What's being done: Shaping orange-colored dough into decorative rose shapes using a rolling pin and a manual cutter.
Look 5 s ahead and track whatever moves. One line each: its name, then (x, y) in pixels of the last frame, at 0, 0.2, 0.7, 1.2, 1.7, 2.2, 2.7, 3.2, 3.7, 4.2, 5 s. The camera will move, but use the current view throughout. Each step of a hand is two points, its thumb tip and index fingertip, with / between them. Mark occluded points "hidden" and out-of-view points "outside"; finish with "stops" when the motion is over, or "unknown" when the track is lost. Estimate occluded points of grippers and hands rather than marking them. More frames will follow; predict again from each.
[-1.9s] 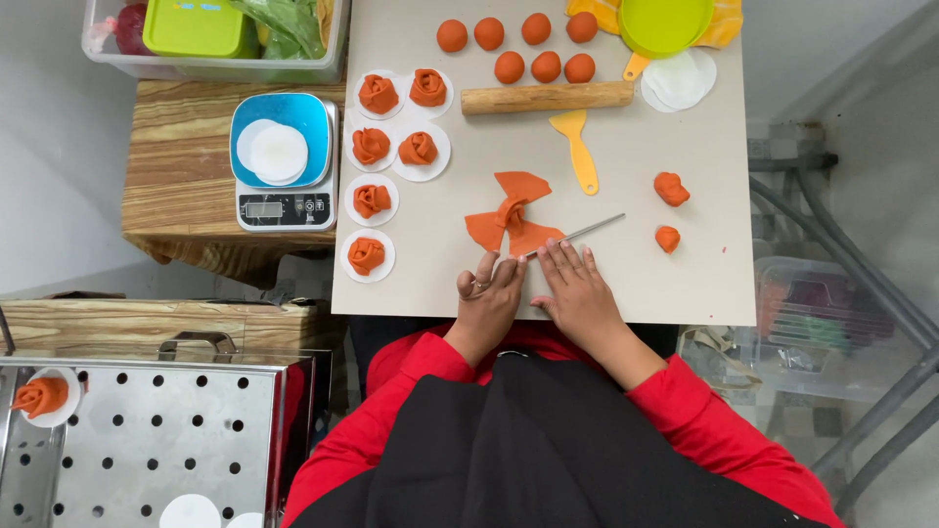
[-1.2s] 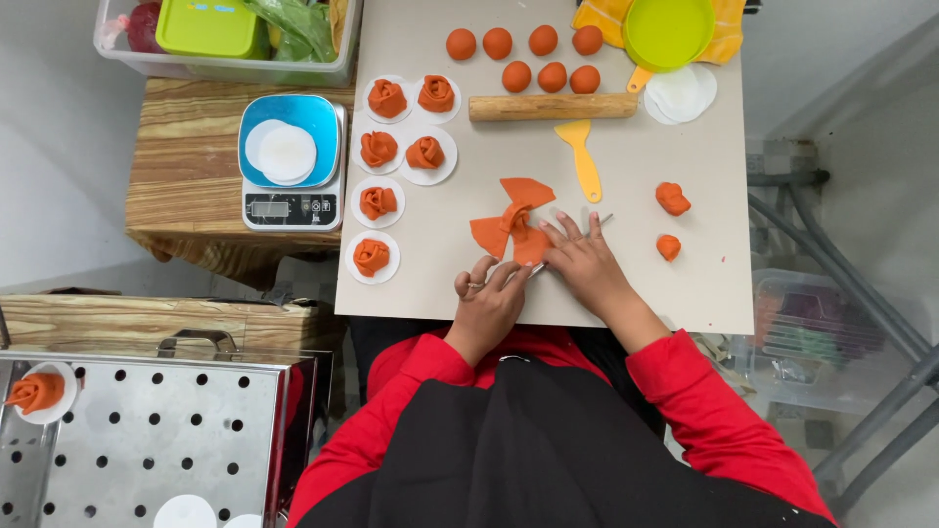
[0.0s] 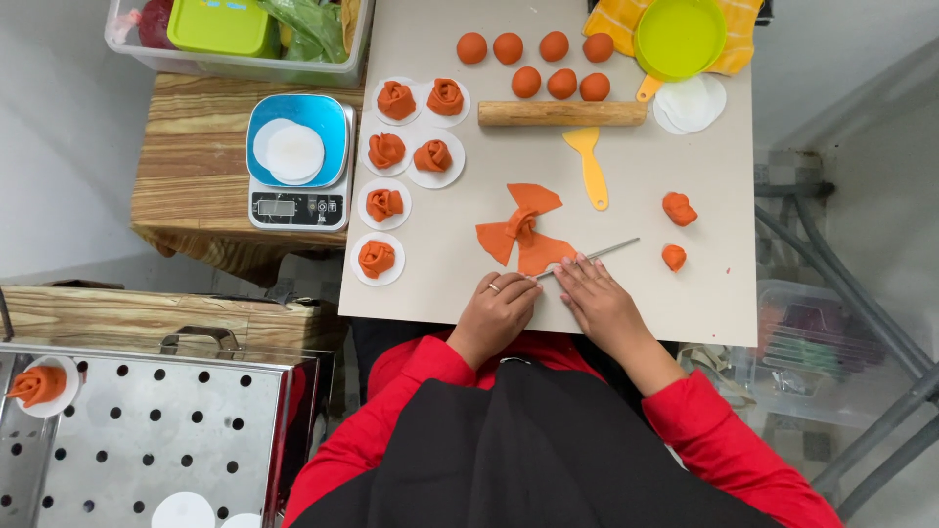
thin metal rod: (585, 260) (591, 271) (615, 246) stops
left hand: (532, 295)/(541, 290) (533, 298)/(541, 295) (525, 292)/(533, 284) (524, 294)/(530, 289) (522, 291)/(530, 285) (530, 277)/(510, 263) (520, 248)/(519, 243) (518, 246)/(523, 243) (520, 243)/(525, 240) (522, 247)/(525, 244) (522, 249)/(529, 249)
right hand: (559, 295)/(553, 271) (576, 291)/(567, 282) (568, 260)/(569, 251) (560, 251)/(568, 250) (547, 250)/(555, 235) (541, 239)/(532, 228) (546, 233)/(541, 212) (543, 206)/(534, 198) (546, 202)/(541, 194) (532, 199)/(528, 192) (533, 198)/(527, 205)

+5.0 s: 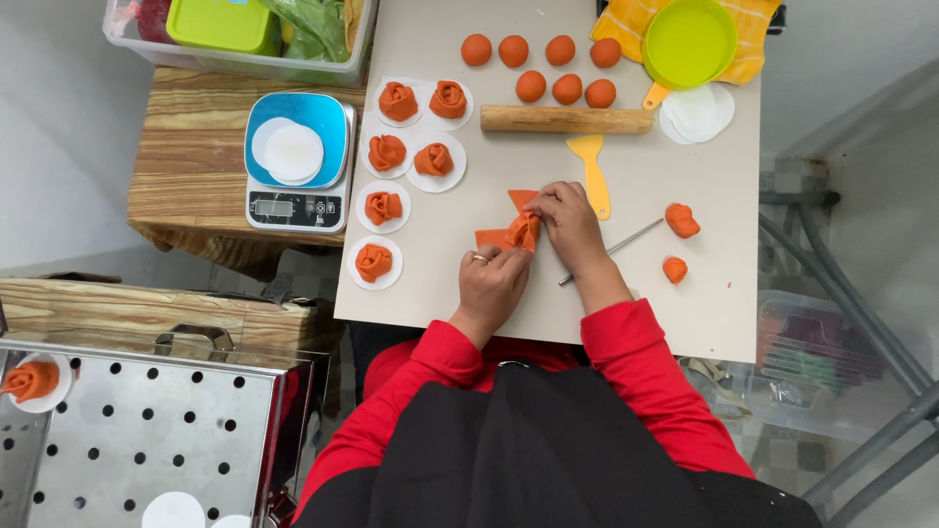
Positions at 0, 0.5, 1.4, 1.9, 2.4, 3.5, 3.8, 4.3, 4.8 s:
thin metal rod: (612, 251) (612, 251) (612, 251) (612, 251) (612, 251) (612, 251) (612, 251) (612, 251) (604, 284)
left hand: (523, 257)/(530, 258) (524, 259)/(528, 259) (535, 288)/(533, 261) (536, 290)/(533, 263) (533, 292)/(531, 272) (486, 247)/(482, 226) (487, 249)/(481, 230) stops
right hand: (536, 206)/(530, 212) (538, 206)/(530, 212) (528, 207)/(531, 209) (530, 208)/(537, 194) (545, 198)/(546, 193) (555, 207)/(558, 201) (553, 209)/(558, 206) (551, 213)/(554, 211) (607, 269)/(581, 257)

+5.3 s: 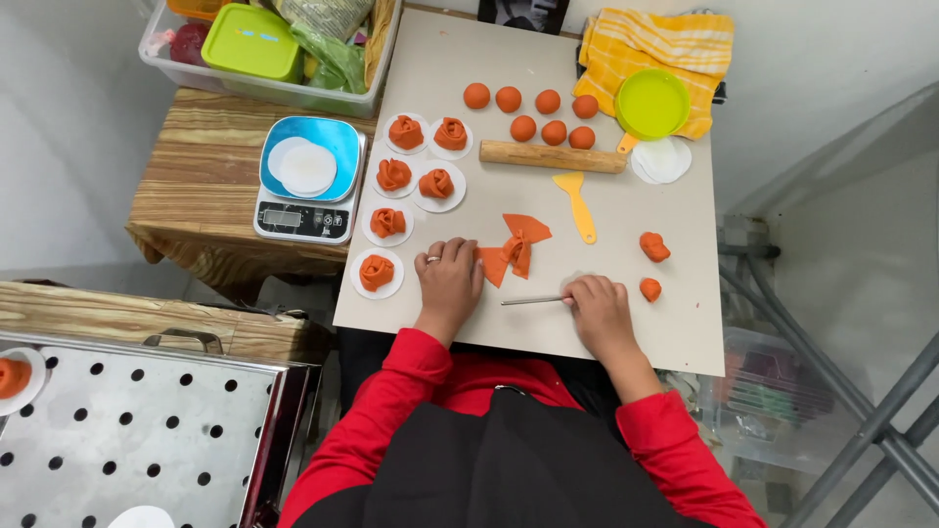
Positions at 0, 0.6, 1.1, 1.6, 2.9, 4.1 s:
thin metal rod: (558, 299) (530, 297) (523, 298) (515, 298) (501, 283) (502, 295)
left hand: (477, 264)/(474, 244) (488, 280)/(492, 238) (479, 289)/(485, 247) (469, 297)/(475, 254) (474, 294)/(472, 250) (460, 292)/(460, 275)
right hand: (561, 299)/(568, 298) (518, 287)/(512, 281) (520, 292)/(507, 280) (518, 299)/(501, 285) (506, 288)/(511, 286) (507, 301)/(504, 293)

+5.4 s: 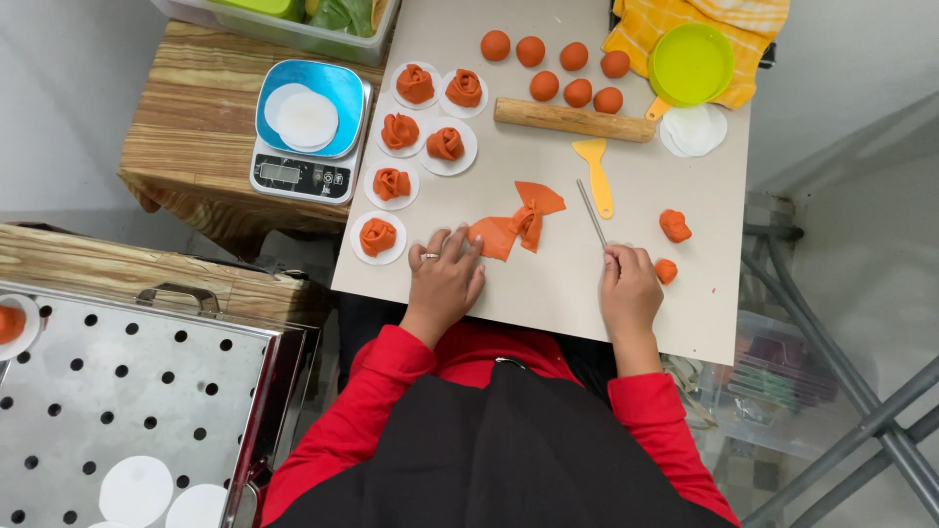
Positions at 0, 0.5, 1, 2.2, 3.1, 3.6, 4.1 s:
left hand: (480, 266)/(481, 240) (477, 258)/(468, 227) (473, 238)/(469, 236) (499, 221)/(490, 203) (507, 205)/(503, 195) (500, 216)/(516, 210) (503, 217)/(512, 213)
right hand: (610, 255)/(609, 254) (606, 255)/(608, 252) (606, 255)/(610, 253) (496, 268)/(520, 246) (535, 244)/(537, 239) (533, 244)/(531, 237) (543, 238)/(538, 236)

